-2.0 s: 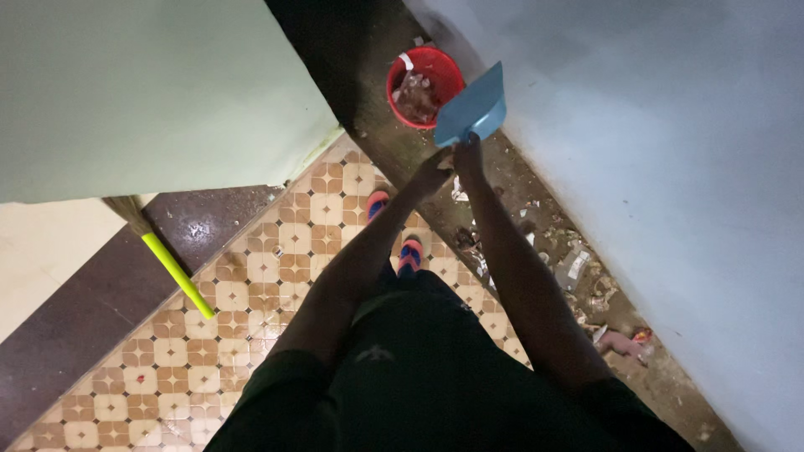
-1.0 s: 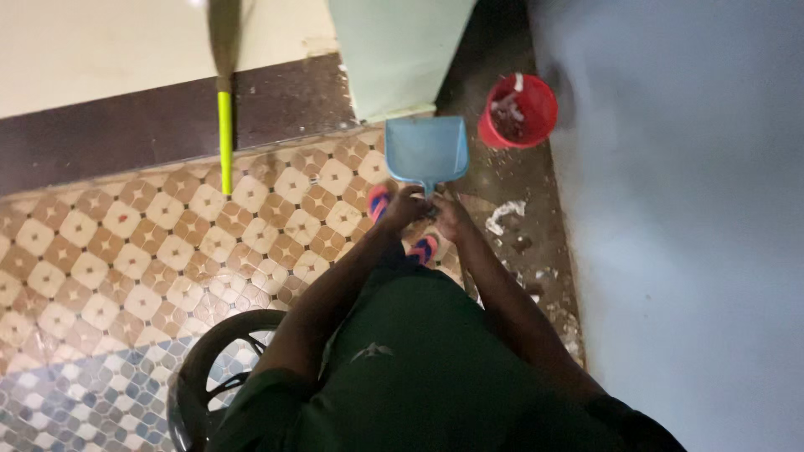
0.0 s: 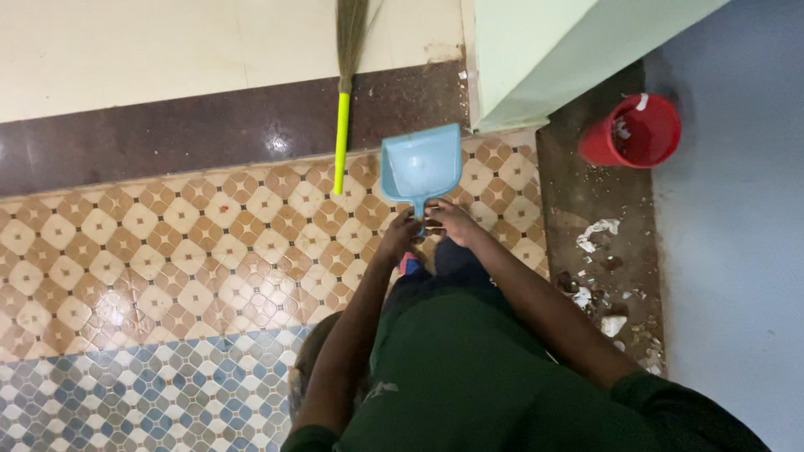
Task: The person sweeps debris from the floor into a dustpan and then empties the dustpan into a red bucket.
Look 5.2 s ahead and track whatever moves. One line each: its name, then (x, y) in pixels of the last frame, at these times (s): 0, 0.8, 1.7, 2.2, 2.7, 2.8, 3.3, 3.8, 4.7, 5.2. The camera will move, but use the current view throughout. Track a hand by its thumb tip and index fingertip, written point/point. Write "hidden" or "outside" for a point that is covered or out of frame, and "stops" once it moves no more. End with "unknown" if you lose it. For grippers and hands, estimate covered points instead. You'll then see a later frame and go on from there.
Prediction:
light blue plastic dustpan: (421, 167) (365, 120) (345, 117) (358, 110) (352, 132) (366, 138) (388, 125) (405, 129) (406, 137) (402, 137)
grass broom with neon yellow handle: (344, 92) (344, 92) (377, 106) (375, 111) (404, 133) (414, 137) (459, 158) (470, 153) (459, 142) (474, 148)
pile of brown dust and paper bits: (442, 53) (442, 53) (442, 53) (442, 53) hidden hidden hidden hidden (438, 23) (453, 33)
left hand: (418, 217)/(421, 209) (368, 178)/(369, 164) (346, 163)/(347, 154) (357, 151)/(359, 146) (351, 172)/(351, 163) (356, 177)/(357, 169) (375, 166)/(377, 158) (394, 167)/(393, 158) (397, 173)/(398, 167) (395, 173)/(397, 167)
right hand: (428, 210)/(424, 207) (386, 172)/(386, 173) (365, 162)/(373, 157) (361, 168)/(380, 163) (392, 173)/(410, 163) (396, 176)/(412, 166) (442, 200)/(462, 194) (456, 188)/(461, 193) (445, 197)/(459, 185) (456, 198)/(463, 195)

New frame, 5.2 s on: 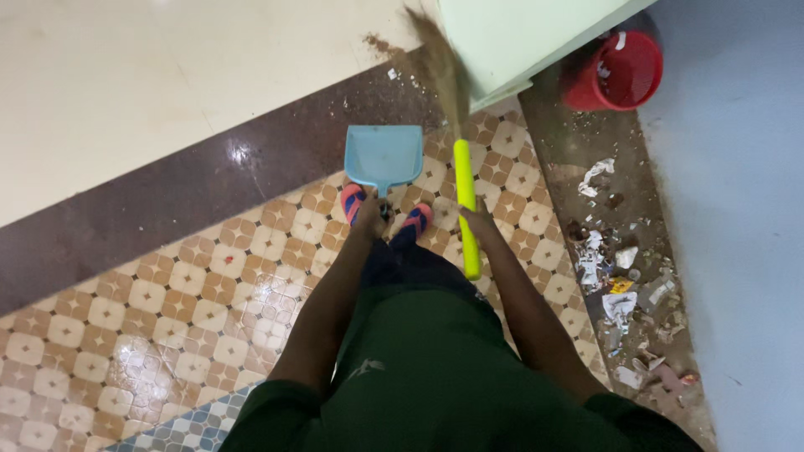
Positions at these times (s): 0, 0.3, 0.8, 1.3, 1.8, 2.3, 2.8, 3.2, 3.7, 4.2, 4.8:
light blue plastic dustpan: (383, 157) (402, 158) (409, 154) (407, 156) (401, 177) (388, 175) (403, 175) (395, 173) (392, 173) (395, 172) (399, 171)
grass broom with neon yellow handle: (461, 141) (453, 147) (459, 146) (466, 145) (464, 144) (480, 157) (473, 152) (472, 158) (464, 125) (453, 111) (452, 118)
left hand: (387, 198)/(387, 190) (402, 198)/(401, 188) (407, 198)/(405, 190) (405, 199)/(405, 191) (398, 215)/(400, 208) (389, 212)/(390, 207) (401, 212)/(403, 204) (392, 215)/(395, 206) (393, 216)/(393, 207) (399, 211)/(398, 203) (403, 210)/(405, 203)
right hand: (459, 207)/(465, 200) (459, 205)/(463, 199) (463, 205)/(462, 204) (467, 204)/(468, 202) (458, 221)/(461, 211) (469, 236)/(480, 221) (472, 233)/(478, 216) (463, 223)/(468, 210) (459, 191)/(457, 189) (462, 189)/(466, 179) (467, 172)/(468, 171)

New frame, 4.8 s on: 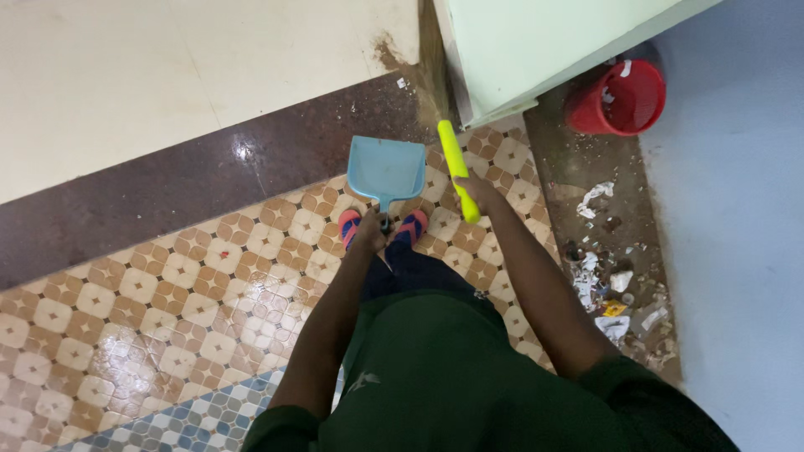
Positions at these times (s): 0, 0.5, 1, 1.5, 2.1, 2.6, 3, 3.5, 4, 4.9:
light blue plastic dustpan: (386, 169) (389, 171) (389, 177) (367, 180) (361, 181) (351, 178) (371, 176) (384, 160) (385, 167) (374, 183)
grass broom with neon yellow handle: (443, 122) (444, 141) (458, 153) (402, 167) (416, 155) (444, 82) (422, 116) (450, 60) (449, 114) (418, 150)
pile of brown dust and paper bits: (398, 64) (396, 63) (382, 76) (376, 82) (373, 95) (373, 95) (373, 95) (373, 95) (373, 95) (357, 92)
left hand: (386, 210)/(389, 203) (391, 211)/(394, 204) (391, 212)/(394, 209) (367, 222)/(371, 211) (359, 221)/(363, 211) (360, 216)/(361, 208) (380, 211)/(380, 203) (389, 201)/(390, 194) (388, 209)/(390, 200) (371, 216)/(377, 215)
right hand: (454, 176)/(455, 176) (454, 206)/(460, 181) (465, 230)/(472, 216) (407, 234)/(408, 232) (422, 250)/(433, 230) (438, 144)/(440, 153) (449, 187)/(461, 153) (460, 146)/(464, 137) (453, 191)/(464, 179) (457, 250)/(471, 228)

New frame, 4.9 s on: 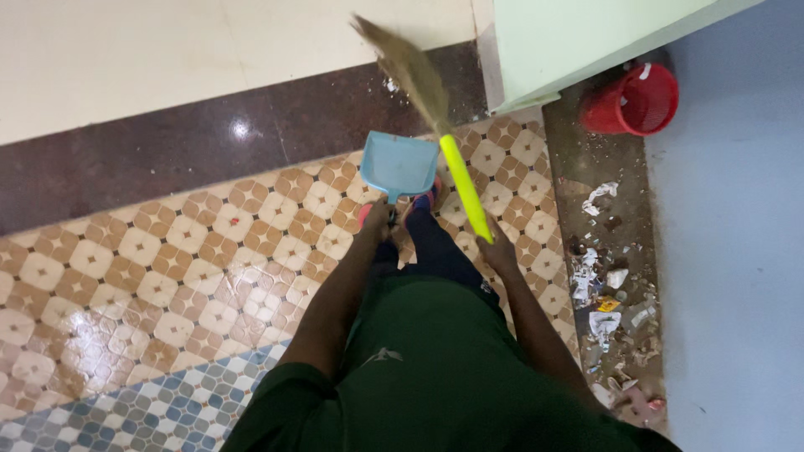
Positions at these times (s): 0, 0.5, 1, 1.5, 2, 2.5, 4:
light blue plastic dustpan: (398, 166) (357, 183) (381, 164) (378, 166) (382, 181) (355, 206) (359, 223)
grass broom with neon yellow handle: (446, 136) (411, 101) (438, 112) (438, 63) (414, 103) (373, 132) (388, 188)
pile of brown dust and paper bits: (394, 72) (382, 94) (386, 86) (389, 95) (387, 100) (380, 109) (380, 109)
left hand: (393, 198)/(398, 197) (363, 224)/(364, 218) (382, 200)/(383, 195) (385, 206)/(387, 200) (391, 215)/(389, 207) (371, 242)/(370, 233) (366, 254)/(364, 245)
right hand: (477, 237)/(490, 217) (442, 168)/(456, 146) (484, 204)/(491, 188) (453, 130)/(455, 130) (474, 177)/(475, 148) (431, 235)/(434, 219) (442, 273)/(437, 281)

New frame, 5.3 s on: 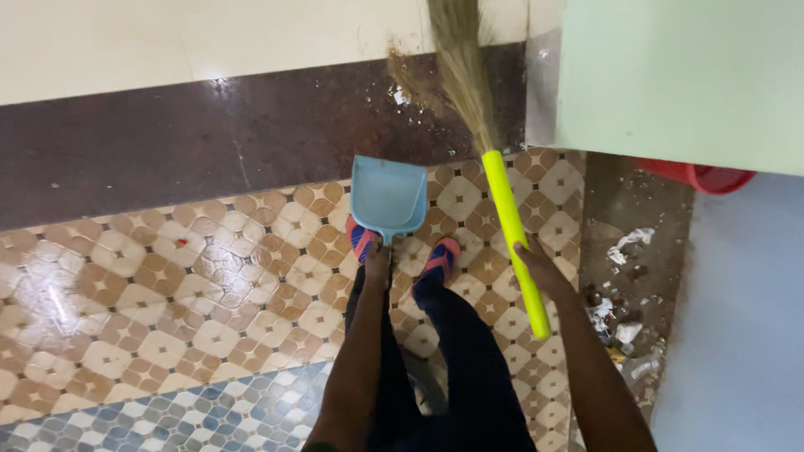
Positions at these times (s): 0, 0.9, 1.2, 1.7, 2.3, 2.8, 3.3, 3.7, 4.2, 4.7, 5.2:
light blue plastic dustpan: (388, 197) (391, 155) (391, 158) (393, 162) (390, 166) (398, 170) (396, 173) (392, 171) (384, 180) (399, 185) (396, 193)
grass broom with neon yellow handle: (491, 152) (502, 210) (498, 246) (493, 184) (484, 236) (478, 198) (479, 272) (493, 231) (473, 273) (510, 251) (490, 304)
pile of brown dust and paper bits: (416, 85) (422, 117) (424, 127) (395, 145) (394, 158) (399, 159) (393, 155) (390, 152) (395, 159) (400, 166) (391, 174)
left hand: (391, 242)/(394, 238) (387, 197)/(384, 187) (388, 196)/(384, 188) (390, 203)/(381, 195) (393, 202)/(384, 193) (393, 213)/(385, 202) (393, 213)/(386, 204) (387, 217)/(380, 208) (383, 222)/(376, 212) (390, 228)/(383, 218) (395, 233)/(387, 224)
right hand: (518, 251)/(521, 241) (543, 280)/(555, 253) (538, 311)/(545, 281) (508, 235)/(521, 212) (502, 282)/(511, 259) (484, 245)/(498, 230) (494, 318)/(501, 305) (503, 278)/(513, 265) (491, 321)/(498, 305) (511, 301)/(523, 291) (501, 356)/(508, 345)

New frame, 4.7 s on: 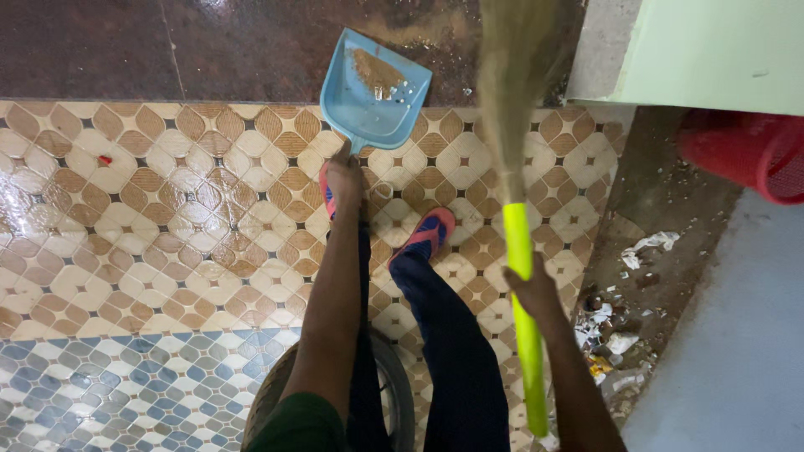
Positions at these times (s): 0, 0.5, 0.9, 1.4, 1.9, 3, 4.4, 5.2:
light blue plastic dustpan: (373, 94) (370, 109) (379, 138) (376, 122) (311, 129) (325, 123) (312, 117) (469, 91)
grass broom with neon yellow handle: (514, 205) (476, 274) (515, 262) (427, 299) (431, 218) (381, 279) (420, 268) (508, 91)
pile of brown dust and paper bits: (381, 74) (368, 86) (385, 120) (376, 99) (316, 111) (334, 107) (318, 98) (495, 69)
left hand: (354, 156)/(346, 141) (361, 165)/(352, 152) (356, 189)/(352, 173) (359, 172)/(354, 158) (292, 186)/(288, 171) (305, 173)/(299, 157) (290, 174)/(285, 157) (384, 155)/(388, 121)
right hand: (505, 273)/(522, 263) (481, 348)/(493, 332) (497, 322)/(507, 315) (418, 378)/(429, 361) (421, 285)/(440, 273) (369, 348)/(386, 339) (401, 343)/(412, 336) (464, 231)/(461, 225)

